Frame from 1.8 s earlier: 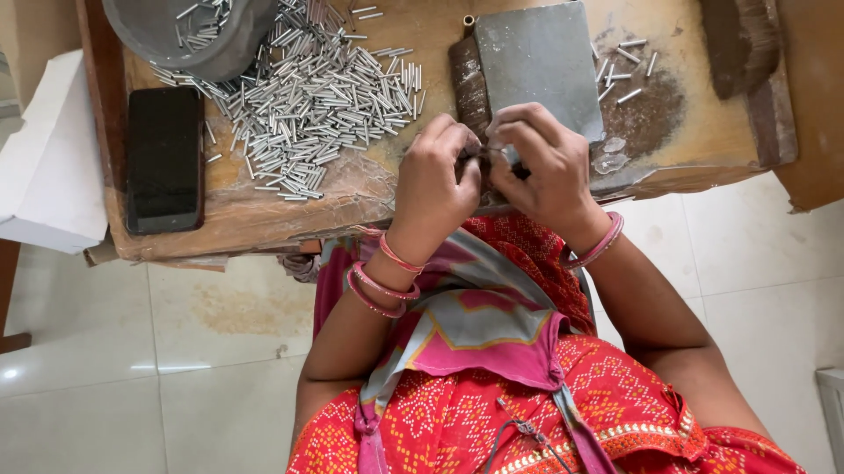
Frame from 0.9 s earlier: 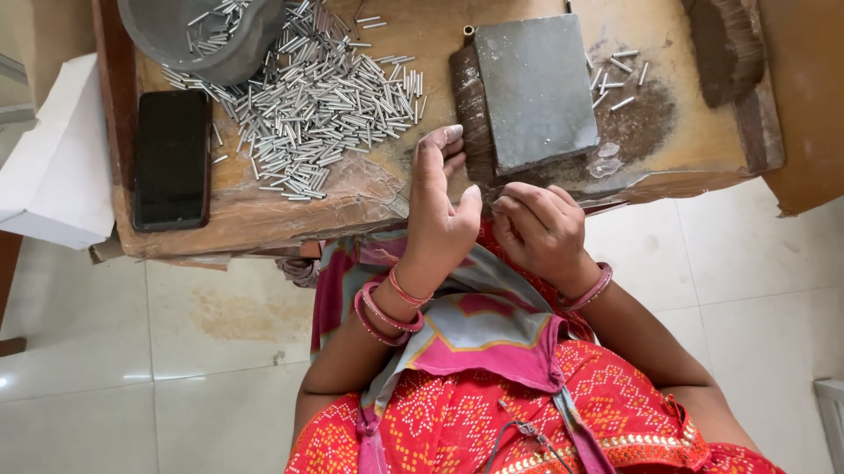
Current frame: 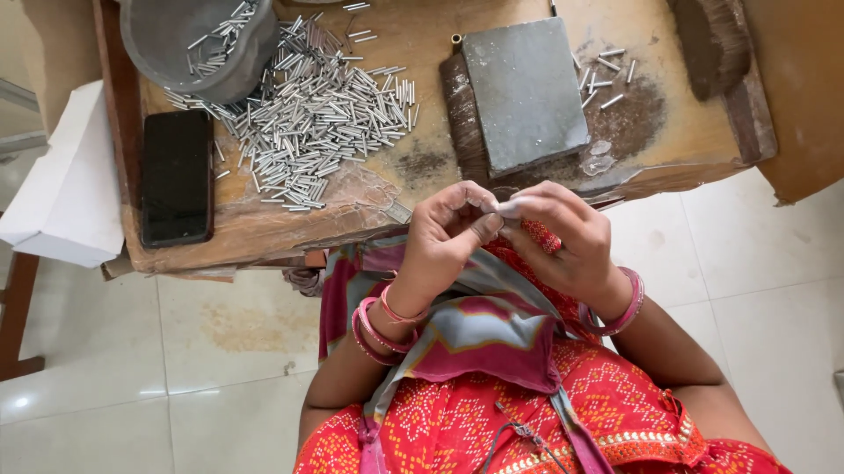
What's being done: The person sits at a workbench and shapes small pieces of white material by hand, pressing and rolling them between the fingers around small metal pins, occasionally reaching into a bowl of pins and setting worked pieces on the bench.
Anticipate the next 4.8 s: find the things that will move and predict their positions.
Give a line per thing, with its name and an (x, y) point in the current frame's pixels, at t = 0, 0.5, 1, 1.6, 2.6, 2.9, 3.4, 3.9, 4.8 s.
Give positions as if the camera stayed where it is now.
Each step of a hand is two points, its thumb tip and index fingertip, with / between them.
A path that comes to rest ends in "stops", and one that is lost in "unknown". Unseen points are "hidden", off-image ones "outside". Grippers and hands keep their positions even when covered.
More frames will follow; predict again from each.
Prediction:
left hand: (497, 217)/(491, 213) (378, 164)/(388, 153) (457, 183)/(462, 175) (501, 214)/(509, 202) (514, 228)/(501, 220) (511, 222)/(501, 217) (517, 225)/(505, 218) (518, 228)/(506, 221) (516, 218)/(500, 219)
right hand: (507, 226)/(514, 207) (525, 205)/(523, 198) (506, 199)/(511, 193) (528, 201)/(520, 199) (541, 218)/(540, 211) (532, 218)/(538, 211) (539, 220)/(538, 209) (529, 224)/(541, 206) (529, 218)/(540, 217)

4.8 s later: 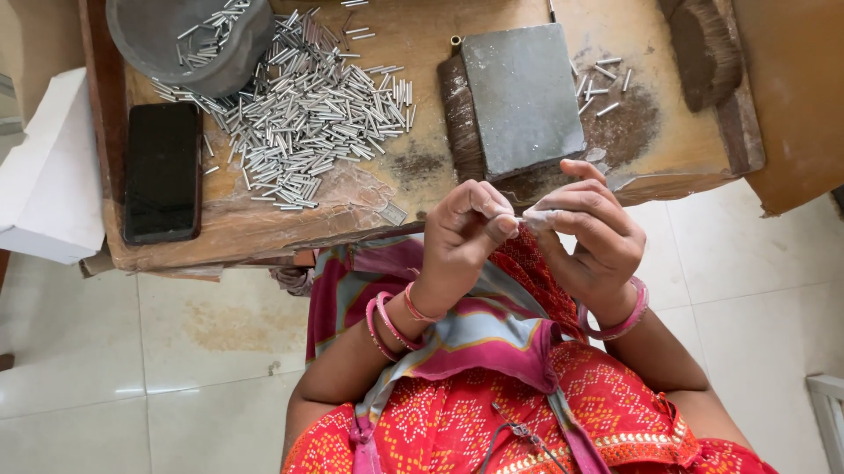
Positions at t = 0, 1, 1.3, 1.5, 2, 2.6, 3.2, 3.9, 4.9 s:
left hand: (512, 218)/(496, 220) (458, 213)/(445, 144) (447, 201)/(464, 158) (464, 188)/(470, 159) (465, 183)/(465, 168) (454, 199)/(449, 148) (492, 226)/(505, 202) (499, 210)/(495, 206) (418, 167)/(426, 155)
right hand: (526, 219)/(537, 218) (492, 193)/(490, 180) (482, 188)/(478, 170) (481, 183)/(482, 167) (503, 180)/(513, 170) (498, 226)/(499, 214) (514, 218)/(509, 212) (518, 211)/(524, 204) (527, 195)/(534, 189)

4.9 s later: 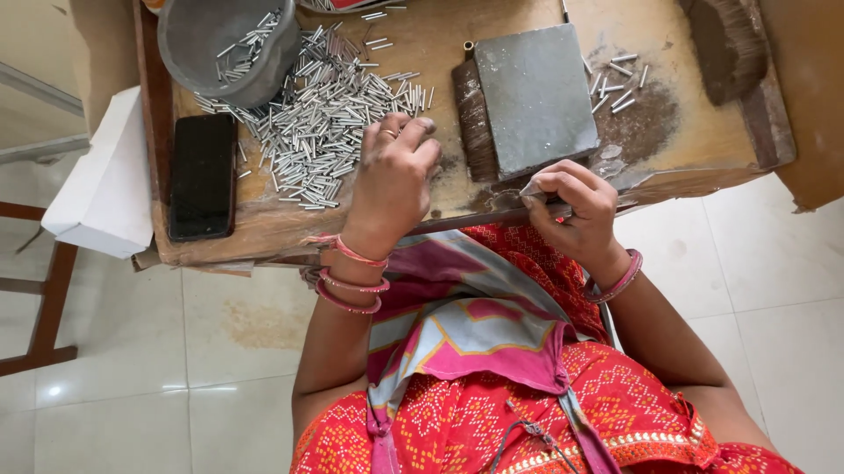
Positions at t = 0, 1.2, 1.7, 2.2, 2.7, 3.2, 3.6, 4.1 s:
left hand: (424, 168)/(431, 156) (508, 214)/(512, 194) (512, 219)/(507, 212) (516, 225)/(501, 218) (517, 223)/(503, 219) (518, 222)/(511, 216) (521, 223)/(507, 216) (525, 219)/(515, 222)
right hand: (530, 193)/(536, 187) (528, 204)/(518, 197) (544, 213)/(546, 212) (544, 216)/(543, 211) (538, 217)/(539, 207) (543, 226)/(552, 204) (548, 219)/(557, 209) (532, 222)/(541, 211)

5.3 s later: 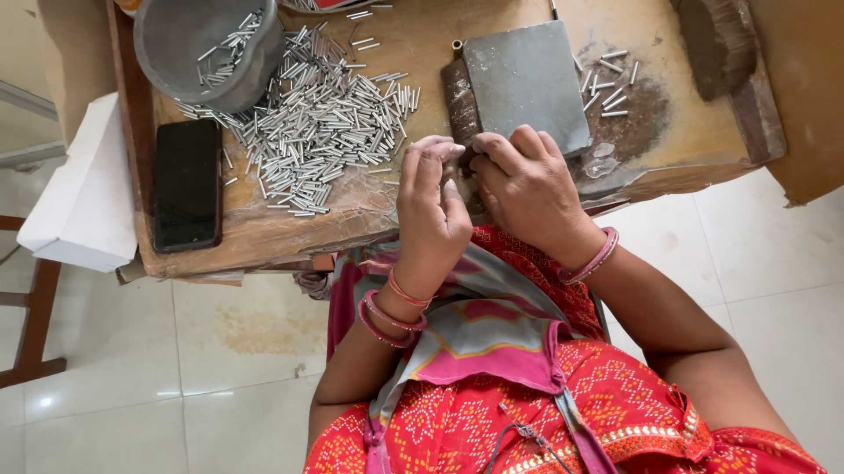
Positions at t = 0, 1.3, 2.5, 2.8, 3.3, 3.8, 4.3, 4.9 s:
left hand: (444, 183)/(453, 142) (469, 190)/(473, 176) (476, 211)/(479, 205) (432, 192)/(427, 191) (484, 228)/(480, 225) (415, 168)/(419, 158) (497, 203)/(498, 193) (505, 234)/(510, 213)
right hand: (480, 182)/(475, 161) (496, 233)/(494, 221) (505, 207)/(512, 202) (485, 190)/(481, 172) (505, 238)/(500, 224) (520, 201)/(517, 194) (523, 203)/(514, 199) (531, 229)/(515, 215)

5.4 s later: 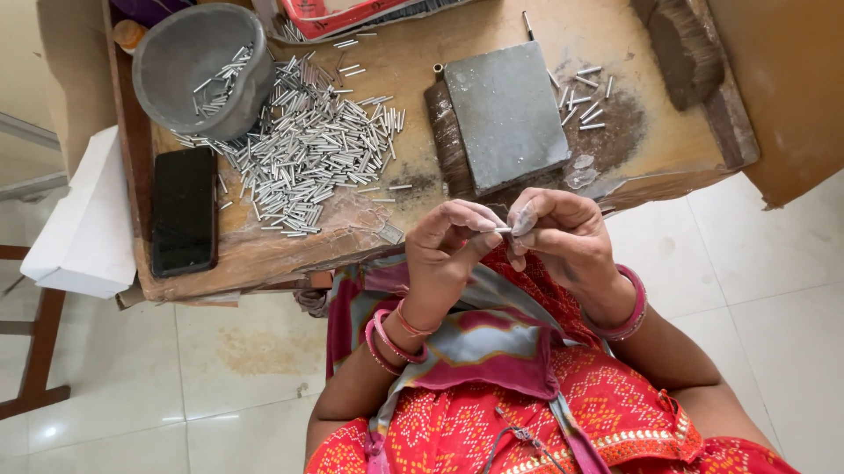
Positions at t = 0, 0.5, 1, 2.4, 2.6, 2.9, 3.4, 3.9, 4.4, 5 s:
small metal pin: (502, 230) (505, 234) (503, 231) (430, 200) (444, 212) (475, 221) (482, 213) (523, 172) (515, 163) hidden
left hand: (496, 237)/(486, 226) (501, 242)/(485, 235) (500, 237)/(489, 235) (430, 206)/(415, 209) (441, 218)/(423, 216) (464, 224)/(461, 227) (481, 222)/(464, 218) (486, 209)/(472, 184) (453, 200)/(434, 148) (444, 189)/(450, 161)
right hand: (526, 234)/(527, 230) (528, 235)/(526, 226) (520, 233)/(522, 227) (475, 193)/(469, 180) (466, 211)/(458, 182) (484, 225)/(493, 205) (491, 216)/(502, 208) (534, 166)/(541, 164) (520, 167)/(522, 165) (469, 181)/(465, 164)

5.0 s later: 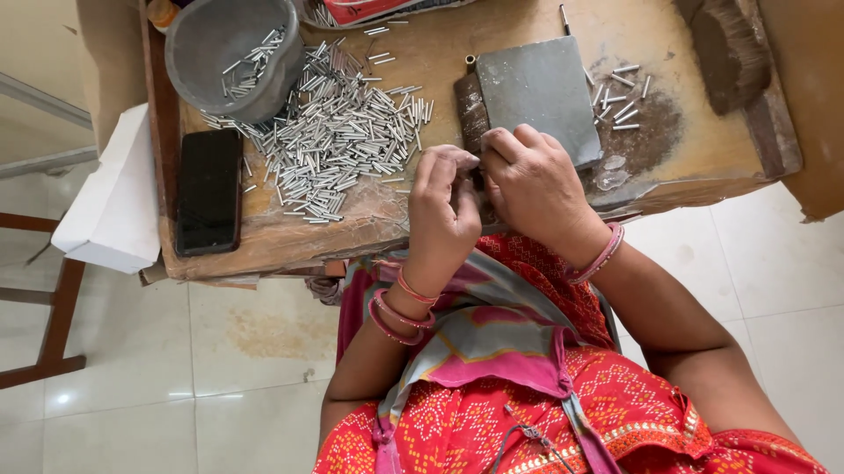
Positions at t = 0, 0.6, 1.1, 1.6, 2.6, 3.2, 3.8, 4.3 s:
left hand: (463, 185)/(471, 156) (469, 174)/(471, 163) (458, 190)/(449, 147) (491, 239)/(510, 215) (438, 190)/(442, 169) (472, 183)/(470, 170) (512, 219)/(510, 215) (500, 222)/(496, 221)
right hand: (488, 178)/(485, 160) (509, 167)/(512, 154) (494, 234)/(492, 216) (516, 237)/(517, 233) (495, 186)/(490, 172) (484, 181)/(484, 163) (524, 213)/(513, 215) (515, 228)/(518, 215)

